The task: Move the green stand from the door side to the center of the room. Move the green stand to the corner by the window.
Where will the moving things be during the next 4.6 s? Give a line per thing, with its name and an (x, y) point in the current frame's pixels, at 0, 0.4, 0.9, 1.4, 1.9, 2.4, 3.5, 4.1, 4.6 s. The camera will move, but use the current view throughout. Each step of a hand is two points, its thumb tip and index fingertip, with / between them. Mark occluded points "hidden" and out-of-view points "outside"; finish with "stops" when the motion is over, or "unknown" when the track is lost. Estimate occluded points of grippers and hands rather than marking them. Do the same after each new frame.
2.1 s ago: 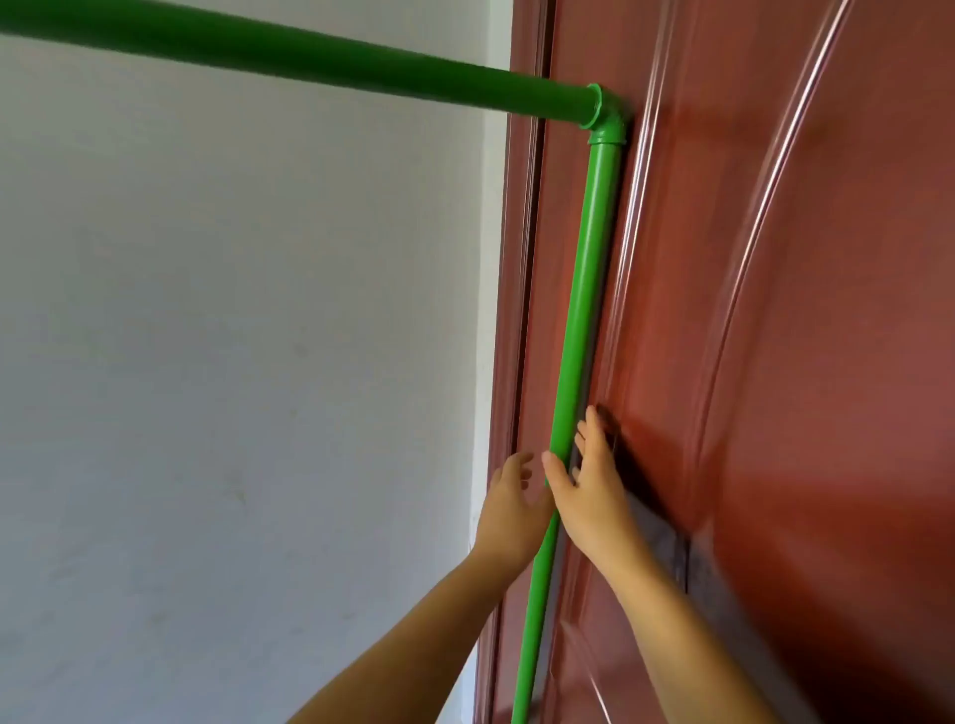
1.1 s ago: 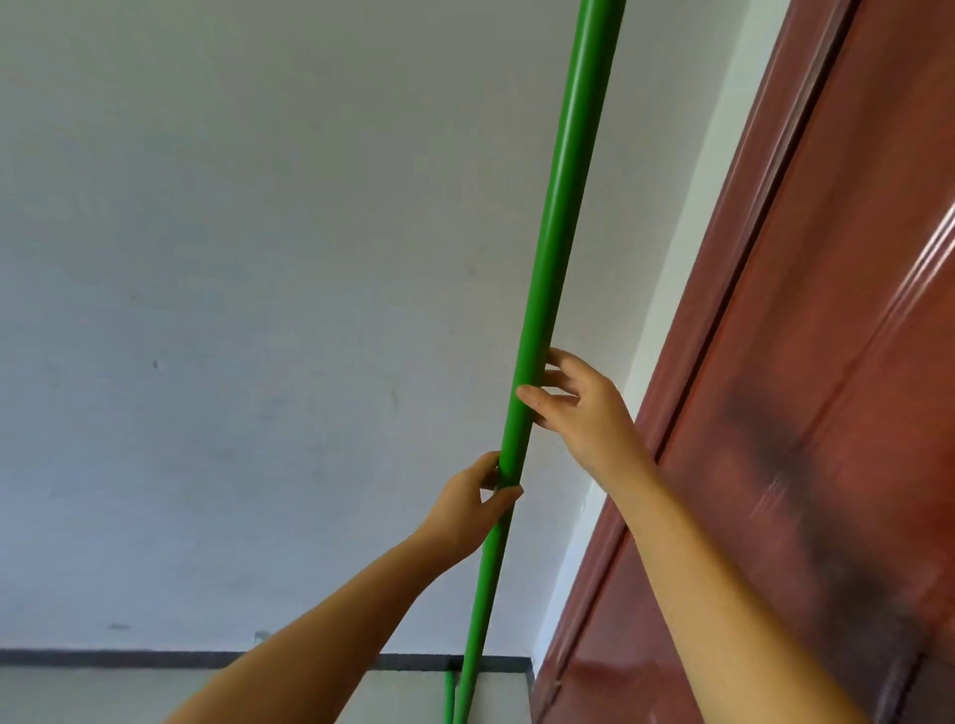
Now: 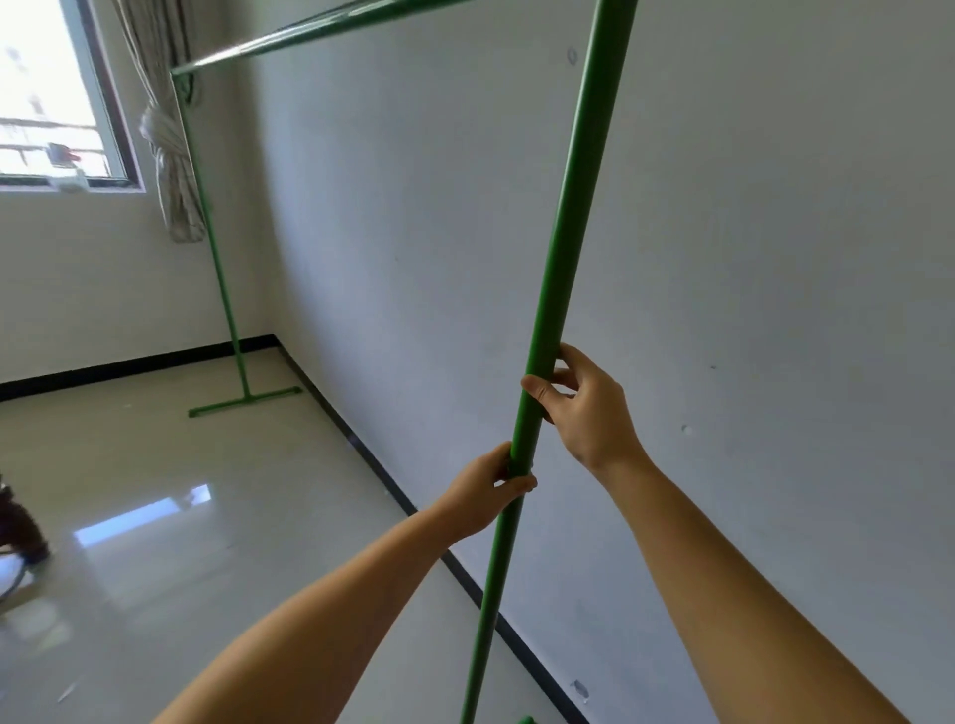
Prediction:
green pipe clothes stand: (546, 336) (416, 277) (323, 236) (305, 240) (190, 244) stops
left hand: (534, 478)/(532, 465) (427, 395)/(425, 387) (342, 334)/(341, 333) (328, 328)/(326, 326) (217, 414)/(214, 398) (91, 589)/(67, 578) outside outside (58, 250)/(54, 245)
right hand: (522, 376)/(532, 351) (401, 309)/(411, 295) (313, 263)/(323, 253) (298, 258)/(311, 252) (307, 408)/(313, 380) (267, 514)/(271, 473) (114, 371)/(128, 354) (93, 289)/(112, 285) (129, 239)/(145, 241)

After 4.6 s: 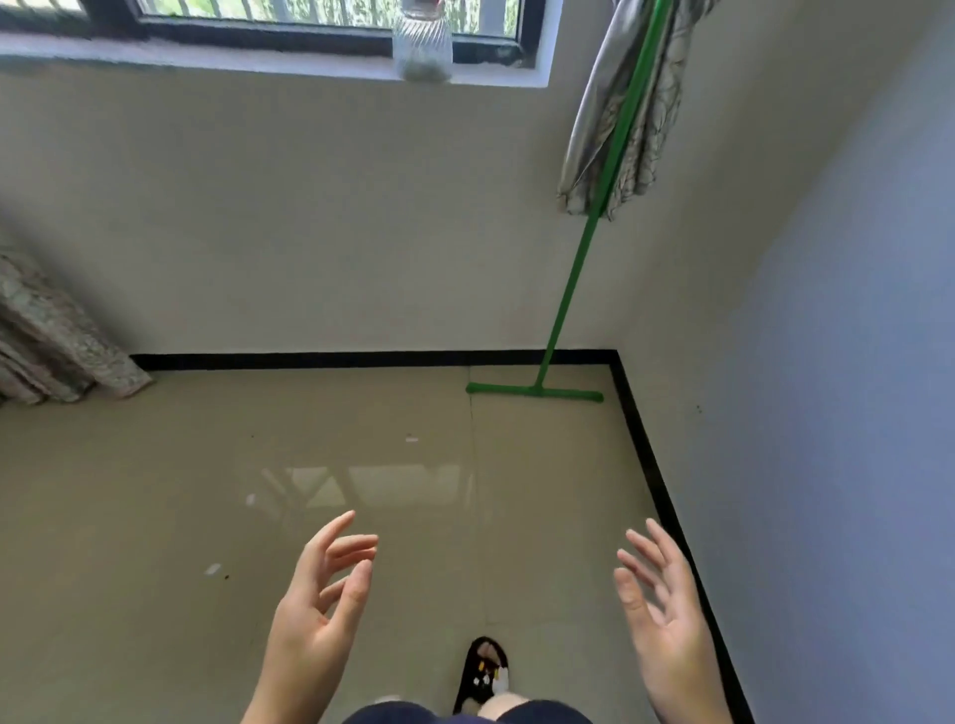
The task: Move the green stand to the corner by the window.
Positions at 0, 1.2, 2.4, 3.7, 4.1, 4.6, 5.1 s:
green pipe clothes stand: (600, 202) (600, 202) (526, 68) (18, 56) outside outside outside
left hand: (371, 573)/(364, 519) (613, 63)/(624, 45) (460, 29)/(461, 26) outside outside outside outside
right hand: (620, 583)/(643, 520) (616, 105)/(637, 95) (446, 85)/(449, 81) outside outside outside outside

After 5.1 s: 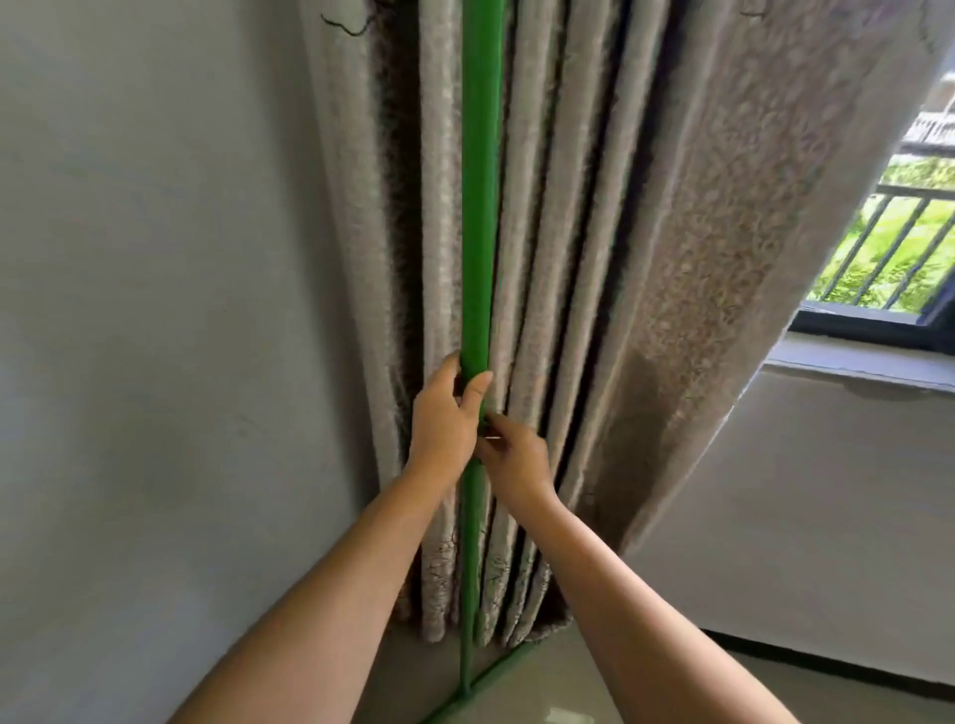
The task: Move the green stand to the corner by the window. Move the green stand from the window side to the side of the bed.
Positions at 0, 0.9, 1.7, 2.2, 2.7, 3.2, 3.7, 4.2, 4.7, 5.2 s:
green pipe clothes stand: (476, 336) (367, 344) hidden hidden hidden hidden hidden hidden hidden hidden
left hand: (485, 367)/(478, 352) (387, 371)/(380, 354) outside outside outside unknown
right hand: (471, 438)/(469, 413) (400, 463)/(424, 411) outside unknown

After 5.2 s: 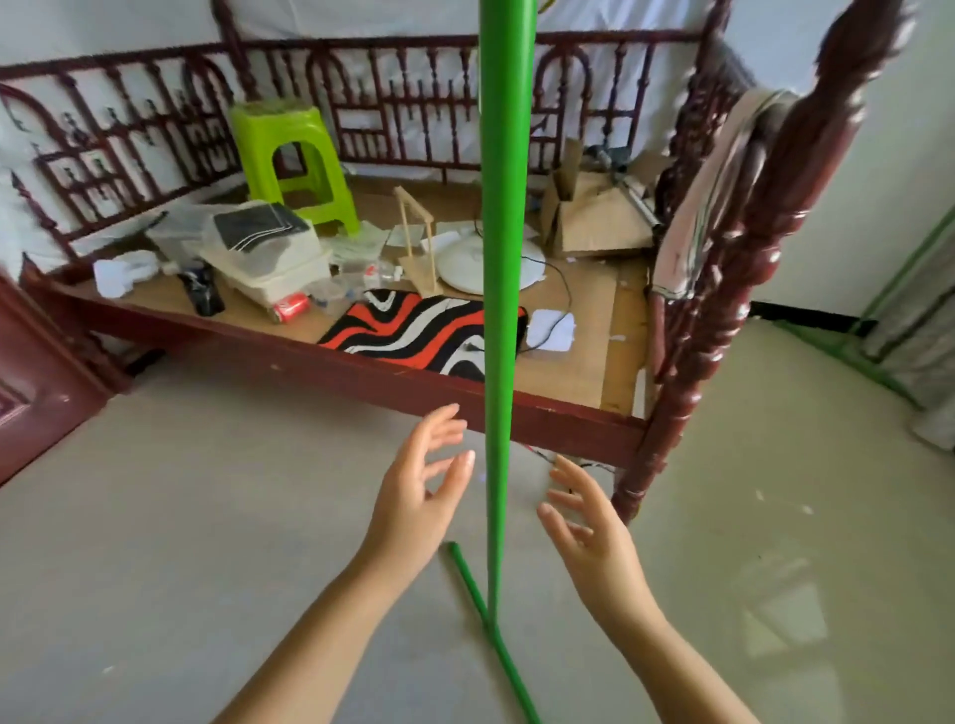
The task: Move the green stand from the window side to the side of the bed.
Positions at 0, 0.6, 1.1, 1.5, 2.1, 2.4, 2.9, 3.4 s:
green pipe clothes stand: (500, 336) (565, 269) outside hidden hidden hidden hidden hidden
left hand: (473, 456)/(468, 412) (540, 386)/(540, 398) (867, 686)/(838, 640) outside unknown
right hand: (538, 508)/(551, 460) (496, 442)/(502, 427) (712, 649)/(717, 625) outside unknown

